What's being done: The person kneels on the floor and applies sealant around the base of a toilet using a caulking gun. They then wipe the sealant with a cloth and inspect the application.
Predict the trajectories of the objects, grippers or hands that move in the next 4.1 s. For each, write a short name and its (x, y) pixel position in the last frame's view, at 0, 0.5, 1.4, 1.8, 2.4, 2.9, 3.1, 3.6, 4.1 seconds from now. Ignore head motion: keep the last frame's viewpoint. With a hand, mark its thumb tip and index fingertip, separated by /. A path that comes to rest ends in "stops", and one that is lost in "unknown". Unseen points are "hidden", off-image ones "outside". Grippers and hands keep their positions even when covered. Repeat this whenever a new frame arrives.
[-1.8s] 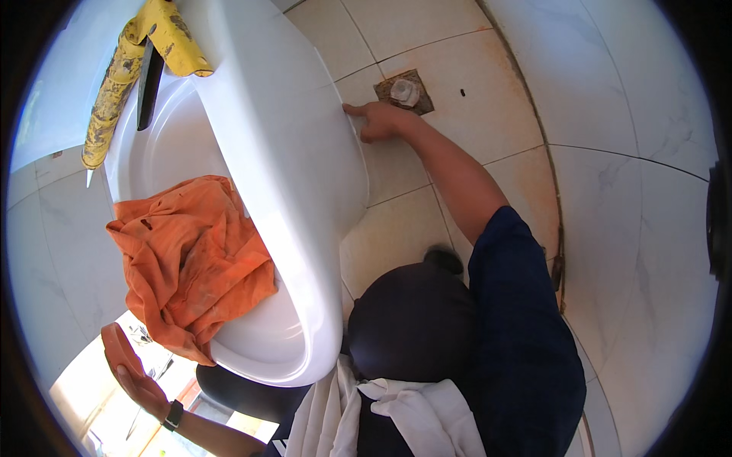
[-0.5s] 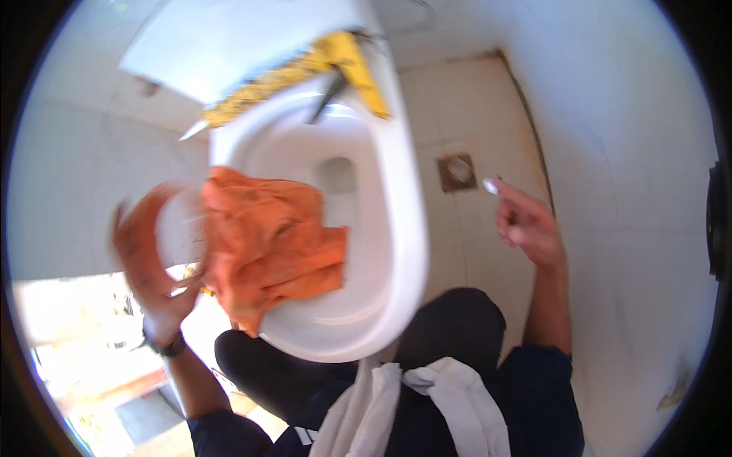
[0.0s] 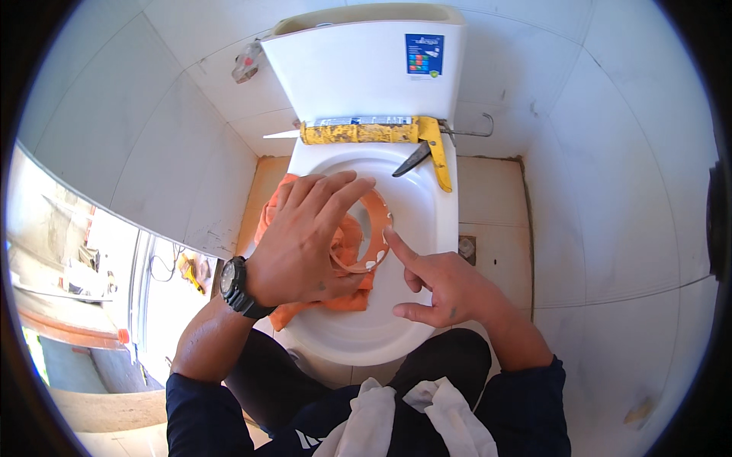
orange plastic pipe ring: (357, 228) (347, 233) (370, 253) (351, 275) (202, 246) (131, 265) (133, 275) (142, 269) (148, 266)
left hand: (358, 272)/(369, 184) (348, 270)/(354, 184) (355, 299)/(385, 197) (324, 317)/(377, 218) (228, 224)/(215, 172) (152, 239)/(137, 202) (151, 250)/(136, 213) (162, 244)/(149, 209) (169, 240)/(155, 205)
right hand: (400, 312)/(387, 228) (411, 329)/(389, 274) (434, 290)/(400, 231) (438, 271)/(406, 253) (465, 250)/(469, 246) (419, 256)/(422, 227) (420, 263)/(419, 231) (420, 286)/(416, 255) (412, 307)/(412, 275)

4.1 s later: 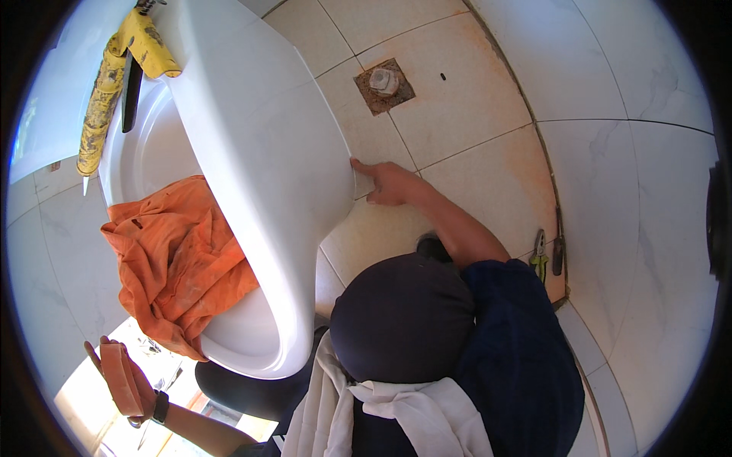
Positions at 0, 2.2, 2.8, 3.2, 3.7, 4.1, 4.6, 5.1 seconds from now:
orange plastic pipe ring: (121, 379) (139, 380) (126, 373) (108, 344) (134, 362) (137, 363) (138, 356) (139, 355)
left hand: (114, 346)/(88, 338) (166, 410)/(83, 299) (145, 384)/(79, 307) (107, 319)/(82, 306) (129, 368)/(113, 331) (136, 348)/(115, 330) (135, 340)/(114, 321) (141, 333)/(115, 318)
right hand: (374, 198)/(352, 157) (221, 272)/(127, 279) (269, 144)/(197, 136) (382, 182)/(366, 144) (358, 160)/(340, 117) (373, 181)/(350, 141) (376, 209)/(357, 164) (372, 222)/(361, 174)

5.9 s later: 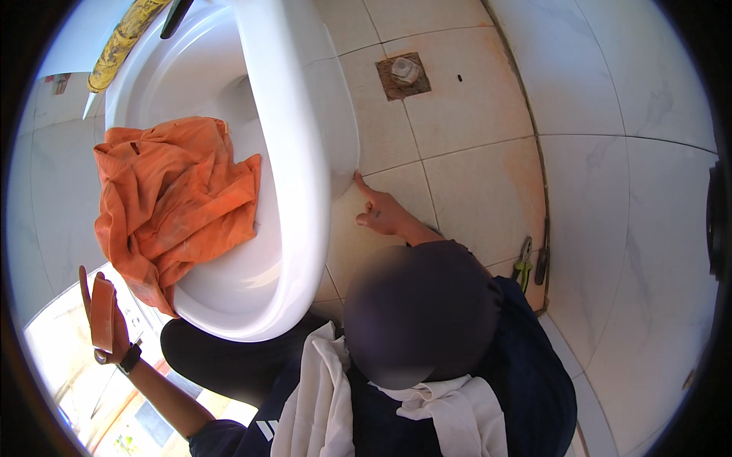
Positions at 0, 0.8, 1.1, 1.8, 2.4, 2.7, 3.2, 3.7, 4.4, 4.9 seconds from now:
orange plastic pipe ring: (103, 314) (101, 315) (98, 314) hidden hidden hidden hidden hidden hidden (159, 308)
left hand: (109, 287)/(84, 267) (105, 284)/(81, 265) (100, 284)/(81, 265) (139, 330)/(61, 192) (136, 370)/(64, 241) (129, 352)/(49, 242) (117, 349)/(56, 199) (109, 339)/(77, 198) (89, 331)/(64, 192) (172, 300)/(163, 309)
right hand: (361, 220)/(361, 172) (354, 234)/(354, 185) (353, 241)/(338, 211) (496, 218)/(383, 89) (266, 295)/(146, 290) (267, 282)/(187, 212) (37, 284)/(96, 246) (115, 271)/(84, 219) (169, 177)/(120, 196) (188, 95)/(170, 91)

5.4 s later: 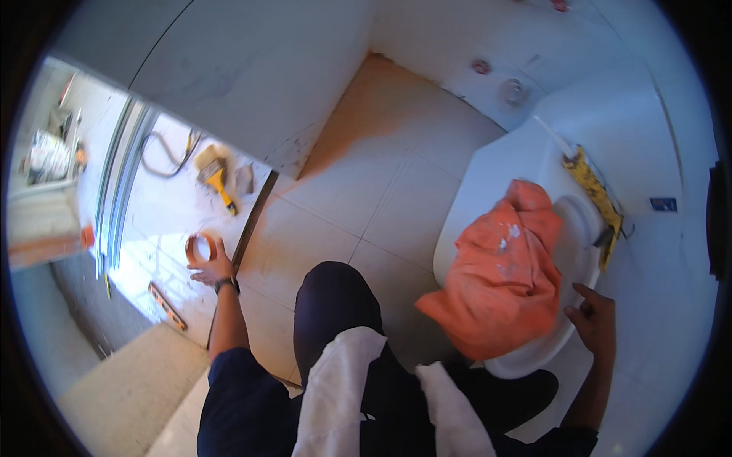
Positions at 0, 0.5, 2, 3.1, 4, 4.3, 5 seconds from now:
orange plastic pipe ring: (201, 249) (204, 269) (204, 269) hidden hidden hidden hidden
yellow caulking gun: (595, 192) (595, 192) (591, 192) (502, 420) (503, 424) (526, 428) (590, 377)
orange cloth: (500, 274) (500, 268) (483, 245) (488, 279) (479, 276) (481, 279) (486, 282)
left hand: (221, 239)/(191, 252) (477, 318)/(499, 279) (426, 213)/(425, 217) (469, 259)/(492, 250) (478, 231)/(491, 233) (480, 243)/(493, 239) (482, 152)/(466, 146)
right hand: (569, 312)/(576, 290) (543, 289)/(546, 287) (615, 249)/(611, 253) outside outside outside outside/(522, 429)

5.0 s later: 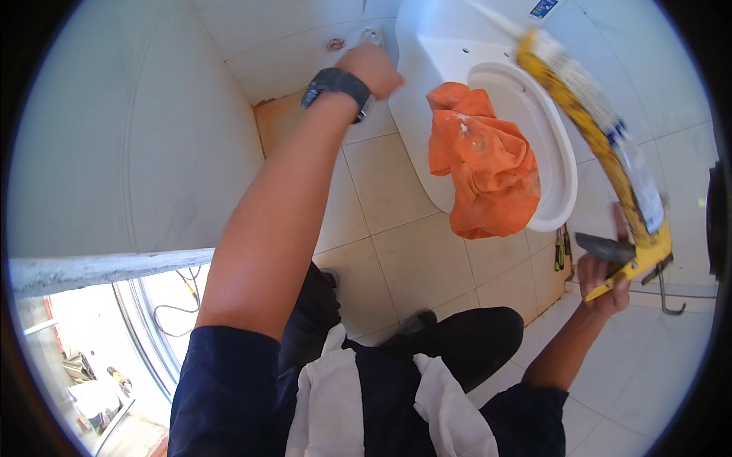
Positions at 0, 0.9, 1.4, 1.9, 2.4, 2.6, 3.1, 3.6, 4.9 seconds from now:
yellow caulking gun: (609, 143) (362, 165) stops
left hand: (396, 84)/(381, 91) (376, 138)/(365, 148) (380, 137)/(372, 149) stops
right hand: (626, 266)/(608, 223) (369, 212)/(372, 196) (370, 202)/(371, 195) (366, 200)/(369, 194) (364, 200)/(367, 196) (363, 199)/(366, 196) (363, 197)/(366, 195) (365, 198)/(367, 196) (369, 200)/(371, 199)

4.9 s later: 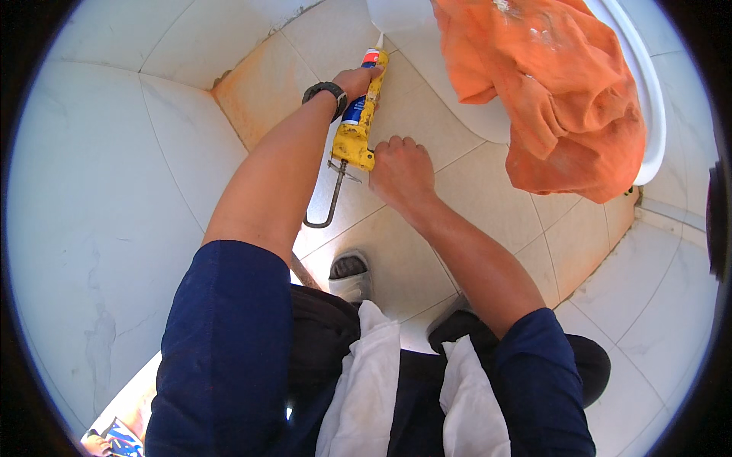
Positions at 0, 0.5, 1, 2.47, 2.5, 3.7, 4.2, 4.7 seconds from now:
yellow caulking gun: (359, 110) (361, 110) (365, 112) (374, 126) (375, 126) (382, 134) stops
left hand: (383, 67)/(377, 85) (384, 67)/(377, 84) (386, 69)/(381, 87) (392, 88)/(385, 99) (393, 89)/(386, 99) (400, 98)/(393, 108) (403, 103)/(396, 113) (405, 101)/(399, 116)
right hand: (383, 163)/(387, 159) (384, 164)/(389, 161) (389, 169)/(393, 165) (395, 190)/(404, 176) (396, 190)/(405, 177) (398, 198)/(408, 182) (393, 202)/(406, 185) (398, 208)/(409, 190)

